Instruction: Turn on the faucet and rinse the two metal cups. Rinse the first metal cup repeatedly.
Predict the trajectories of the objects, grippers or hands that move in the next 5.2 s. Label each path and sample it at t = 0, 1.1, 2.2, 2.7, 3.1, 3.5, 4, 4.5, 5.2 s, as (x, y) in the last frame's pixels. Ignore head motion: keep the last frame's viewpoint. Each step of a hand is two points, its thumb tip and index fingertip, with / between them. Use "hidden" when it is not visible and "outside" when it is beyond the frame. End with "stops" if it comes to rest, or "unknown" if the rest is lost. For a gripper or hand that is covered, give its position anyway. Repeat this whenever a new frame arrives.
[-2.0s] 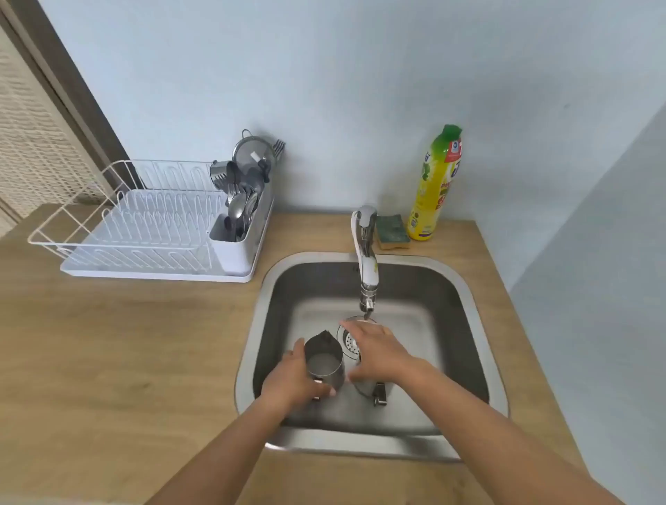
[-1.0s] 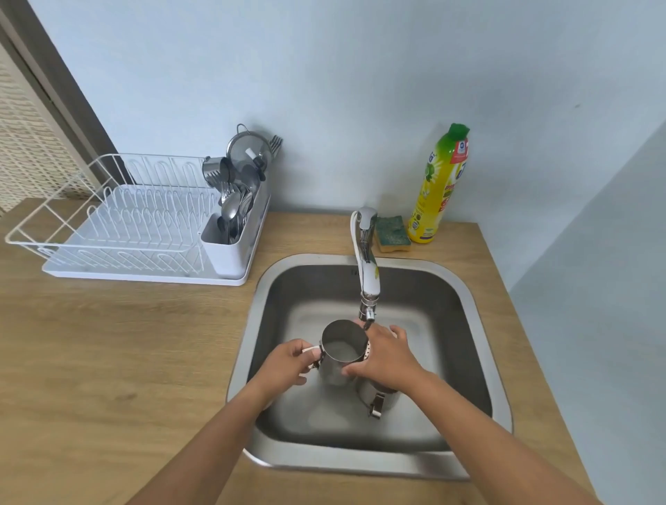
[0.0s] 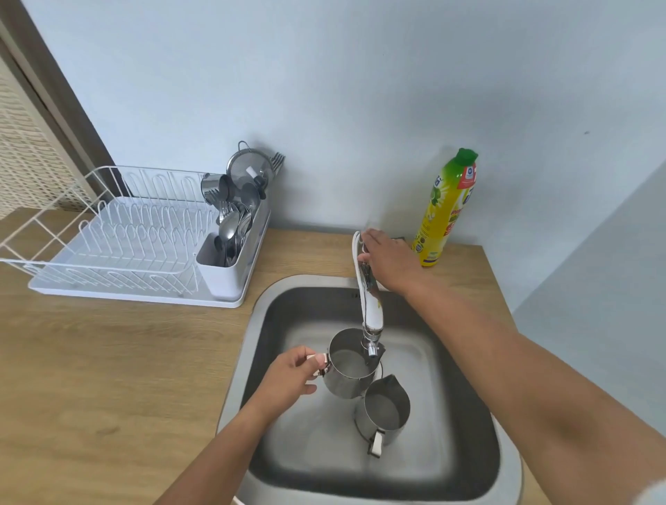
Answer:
stainless steel cup with handle: (351, 363) (352, 364) (357, 374) (359, 376) (362, 377) (366, 375) (368, 379) (368, 374) (362, 393)
stainless steel cup with handle: (382, 411) (382, 411) (409, 359) (410, 355) (420, 353) stops
left hand: (324, 355)/(322, 366) (322, 355)/(323, 365) (324, 365)/(327, 376) (328, 367)/(330, 377) (330, 367)/(333, 378) (336, 373)/(334, 382) (342, 370)/(338, 379) (341, 368)/(338, 376) (329, 363)/(329, 371)
right hand: (360, 253)/(364, 232) (412, 313)/(413, 291) (408, 377)/(419, 327) (412, 363)/(424, 317) (359, 414)/(377, 354) (363, 403)/(378, 356) (368, 399)/(382, 358) (368, 395)/(382, 355) (371, 371)/(374, 379)

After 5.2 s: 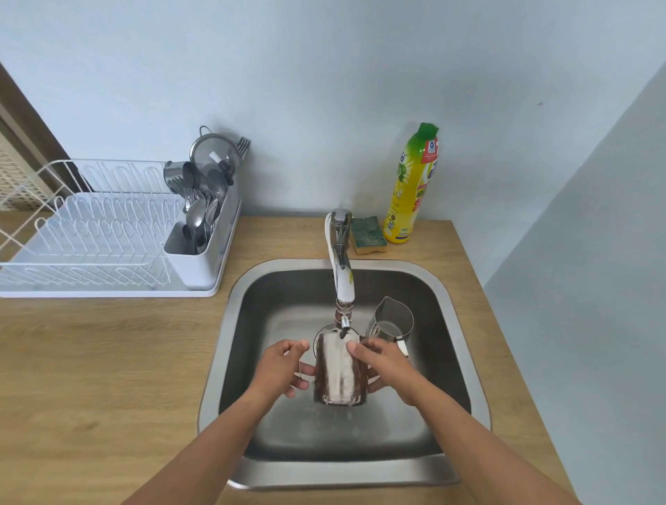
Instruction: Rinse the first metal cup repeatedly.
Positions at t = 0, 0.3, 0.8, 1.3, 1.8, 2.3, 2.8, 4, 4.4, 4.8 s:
stainless steel cup with handle: (340, 367) (340, 370) (340, 365) (353, 366) (347, 335) (321, 357) (349, 368) (338, 351) (335, 363) (338, 364)
left hand: (307, 341)/(308, 349) (302, 345)/(305, 356) (304, 349)/(307, 357) (322, 363)/(326, 368) (320, 355)/(319, 351) (299, 338)/(300, 345) (313, 365)/(318, 371) (306, 351)/(306, 357) (304, 351)/(303, 360) (306, 341)/(308, 350)
right hand: (348, 345)/(352, 353) (348, 335)/(353, 363) (344, 338)/(352, 359) (342, 374)/(363, 329) (348, 361)/(361, 316) (334, 379)/(345, 341) (344, 379)/(357, 334) (334, 379)/(349, 329) (334, 373)/(348, 332) (335, 363)/(350, 333)

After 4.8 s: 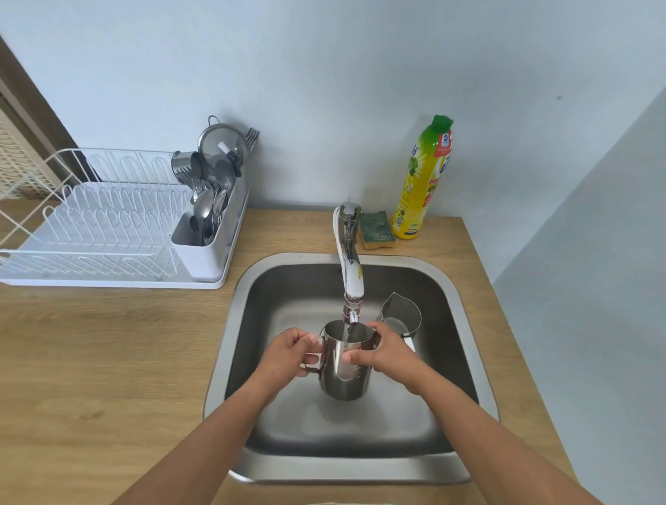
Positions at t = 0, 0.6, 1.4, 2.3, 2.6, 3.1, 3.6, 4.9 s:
stainless steel cup with handle: (344, 360) (350, 362) (353, 363) (334, 333) (330, 366) (363, 346) (343, 325) (354, 333)
left hand: (312, 336)/(314, 345) (318, 333)/(317, 348) (316, 338)/(322, 352) (316, 334)/(315, 335) (301, 336)/(302, 348) (326, 343)/(327, 350) (312, 329)/(311, 335) (324, 341)/(321, 347)
right hand: (342, 359)/(357, 329) (355, 327)/(357, 354) (338, 351)/(362, 333) (338, 365)/(346, 321) (337, 375)/(351, 343) (357, 360)/(370, 310) (350, 352)/(354, 302) (354, 356)/(362, 302)

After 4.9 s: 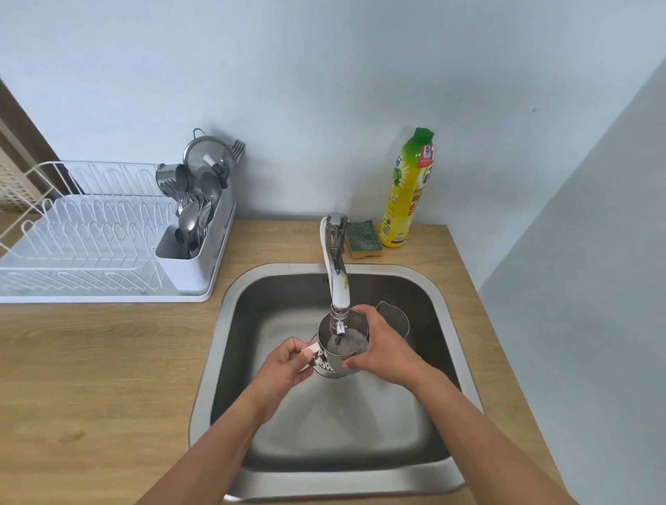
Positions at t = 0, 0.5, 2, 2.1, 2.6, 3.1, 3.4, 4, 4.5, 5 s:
stainless steel cup with handle: (341, 343) (324, 351) (337, 380) (335, 376) (335, 364) (336, 364) (336, 367) (343, 373) (336, 347) (299, 369)
left hand: (312, 352)/(309, 358) (297, 343)/(294, 354) (300, 349)/(302, 363) (302, 345)/(303, 360) (305, 342)/(304, 346) (306, 344)/(306, 358) (305, 347)/(309, 358) (309, 364)/(311, 359) (311, 362)/(307, 351) (288, 346)/(285, 346)
right hand: (342, 366)/(350, 312) (337, 375)/(345, 332) (329, 362)/(344, 346) (329, 353)/(345, 344) (336, 331)/(337, 350) (336, 327)/(334, 361) (338, 326)/(334, 356) (332, 377)/(350, 336) (338, 373)/(344, 326) (307, 388)/(322, 351)

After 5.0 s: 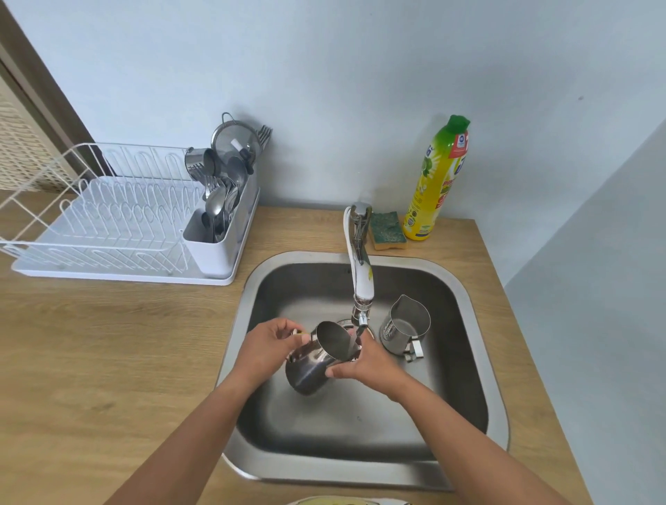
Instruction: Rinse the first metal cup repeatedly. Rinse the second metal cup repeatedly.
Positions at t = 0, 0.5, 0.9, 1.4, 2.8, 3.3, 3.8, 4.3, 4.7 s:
stainless steel cup with handle: (318, 357) (361, 365) (354, 338) (326, 352) (352, 360) (348, 371) (345, 371) (311, 337) (307, 316)
left hand: (308, 334)/(305, 334) (329, 355)/(327, 360) (326, 342)/(320, 342) (308, 331)/(302, 338) (323, 330)/(321, 338) (319, 341)/(324, 346) (317, 346)/(324, 352) (291, 308)/(295, 313) (283, 310)/(285, 304)
right hand: (326, 377)/(341, 341) (356, 379)/(371, 334) (355, 360)/(365, 314) (333, 373)/(347, 331) (355, 354)/(366, 327) (356, 336)/(360, 360) (409, 332)/(417, 345) (410, 335)/(408, 352) (405, 353)/(398, 362)

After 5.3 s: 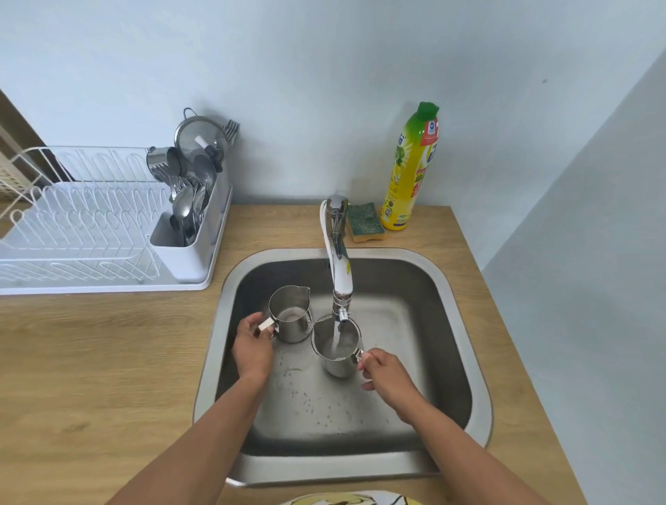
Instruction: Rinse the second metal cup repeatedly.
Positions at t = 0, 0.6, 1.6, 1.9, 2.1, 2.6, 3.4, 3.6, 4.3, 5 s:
stainless steel cup with handle: (337, 346) (342, 357) (335, 344) (338, 347) (337, 351) (339, 367) (339, 382) (342, 379) (350, 336) (334, 333)
left hand: (272, 327)/(262, 315) (340, 382)/(327, 332) (333, 368)/(321, 323) (337, 370)/(323, 325) (337, 372)/(320, 327) (340, 353)/(318, 333) (333, 347)/(329, 369) (337, 357)/(333, 364) (349, 365)/(333, 322) (335, 361)/(317, 312)
right hand: (367, 355)/(359, 370) (370, 351)/(369, 364) (370, 340)/(365, 348) (374, 341)/(369, 347) (373, 339)/(368, 347) (373, 341)/(371, 351) (373, 351)/(369, 371) (370, 344)/(371, 364) (380, 333)/(377, 346) (360, 342)/(353, 349)

